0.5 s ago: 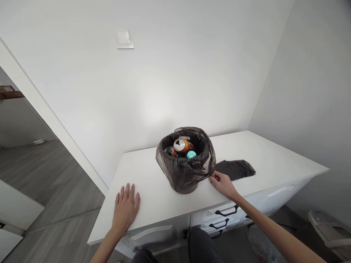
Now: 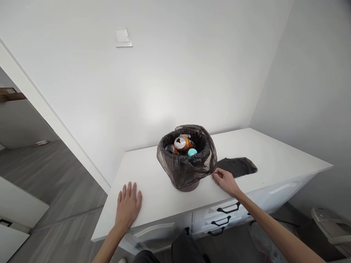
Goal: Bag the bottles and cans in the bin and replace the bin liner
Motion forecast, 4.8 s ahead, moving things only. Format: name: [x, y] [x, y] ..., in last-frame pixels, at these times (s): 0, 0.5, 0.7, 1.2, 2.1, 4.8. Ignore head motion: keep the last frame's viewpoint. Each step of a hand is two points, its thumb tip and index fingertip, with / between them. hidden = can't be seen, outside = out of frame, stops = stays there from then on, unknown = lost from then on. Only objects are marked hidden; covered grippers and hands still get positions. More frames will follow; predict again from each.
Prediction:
black trash bag with cans and bottles: [187, 156] [187, 156] [187, 156] [187, 156] [188, 128] [169, 236]
left hand: [139, 194]/[135, 184] [139, 195]/[134, 185] [139, 195]/[135, 185] [154, 168]/[160, 171] [165, 115]/[161, 115] [77, 185]/[64, 183]
right hand: [214, 175]/[213, 178] [213, 176]/[212, 179] [213, 176]/[213, 180] [212, 143]/[210, 149] unknown

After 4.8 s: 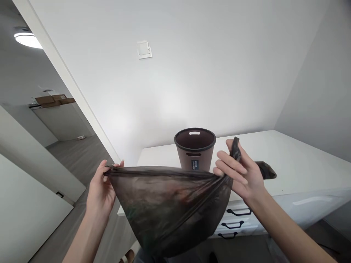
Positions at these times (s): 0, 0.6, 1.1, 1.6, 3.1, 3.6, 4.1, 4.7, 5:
black trash bag with cans and bottles: [173, 206] [150, 237] [165, 241] [164, 223] [156, 243] [165, 221] [161, 196] [162, 191] [159, 193]
left hand: [113, 166]/[105, 164] [156, 177]/[151, 160] [164, 229]/[168, 223] [128, 187]/[131, 197] [124, 192]/[108, 208] [138, 163]/[136, 177] [160, 158]/[156, 154] [145, 151]/[149, 153] [149, 158]/[153, 152]
right hand: [233, 142]/[227, 152] [144, 210]/[160, 221] [150, 195]/[160, 211] [220, 160]/[224, 175] unknown

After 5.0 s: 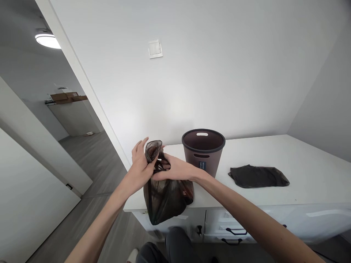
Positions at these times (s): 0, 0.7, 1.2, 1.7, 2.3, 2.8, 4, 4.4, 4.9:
black trash bag with cans and bottles: [167, 191] [167, 210] [172, 199] [171, 198] [171, 190] [169, 192] [243, 118] [259, 138] [247, 144]
left hand: [158, 155]/[162, 150] [173, 178]/[149, 155] [167, 173]/[172, 175] [166, 167]/[169, 168] [167, 152]/[171, 152] [160, 158]/[163, 161] [152, 175]/[154, 179] [166, 181]/[166, 183] [168, 180]/[166, 183]
right hand: [154, 176]/[154, 163] [161, 150]/[155, 166] [167, 165]/[169, 175] [174, 163]/[172, 162] [174, 161]/[167, 160] [191, 194]/[182, 191] [280, 86]/[272, 96] [275, 123]/[279, 124] [257, 137]/[256, 135]

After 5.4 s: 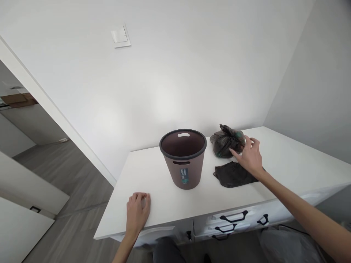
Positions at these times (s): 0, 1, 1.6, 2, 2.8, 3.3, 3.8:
empty black bin liner: [236, 175] [237, 174] [235, 181] [222, 199] outside outside hidden
left hand: [149, 195]/[148, 198] [149, 193]/[147, 197] [148, 198]/[146, 201] [148, 201]/[147, 204] [201, 235]/[195, 241] [180, 215]/[179, 214] outside
right hand: [231, 148]/[243, 135] [236, 179]/[235, 168] [234, 184]/[233, 173] [231, 193]/[219, 189] [262, 234]/[240, 237] [235, 216]/[242, 232] [255, 234]/outside

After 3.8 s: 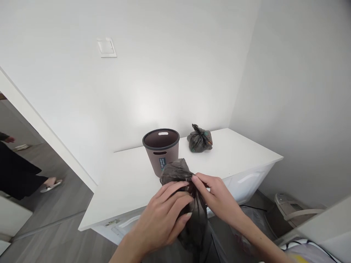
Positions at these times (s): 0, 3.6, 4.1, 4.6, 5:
empty black bin liner: [186, 199] [154, 141] [161, 143] [162, 144] [162, 146]
left hand: [185, 210]/[194, 202] [146, 138]/[143, 132] [140, 135]/[146, 146] [138, 145]/[146, 154] [148, 165]/[148, 163]
right hand: [191, 177]/[203, 192] [159, 136]/[162, 136] [172, 127]/[175, 143] unknown

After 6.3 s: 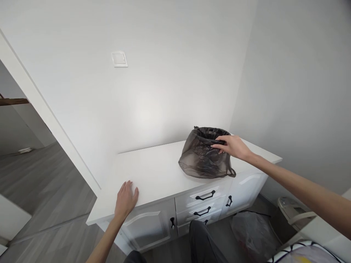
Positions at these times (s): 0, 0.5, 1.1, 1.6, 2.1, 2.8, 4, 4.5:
brown plastic waste bin: [208, 153] [225, 149] stops
empty black bin liner: [207, 153] [224, 149] stops
right hand: [210, 145]/[214, 147] [228, 142]/[230, 137] [196, 169]/[195, 168] [197, 169]/[196, 169] [197, 169]/[196, 170] [199, 170]/[197, 169] [196, 169]/[195, 168] [187, 157]/[185, 155]

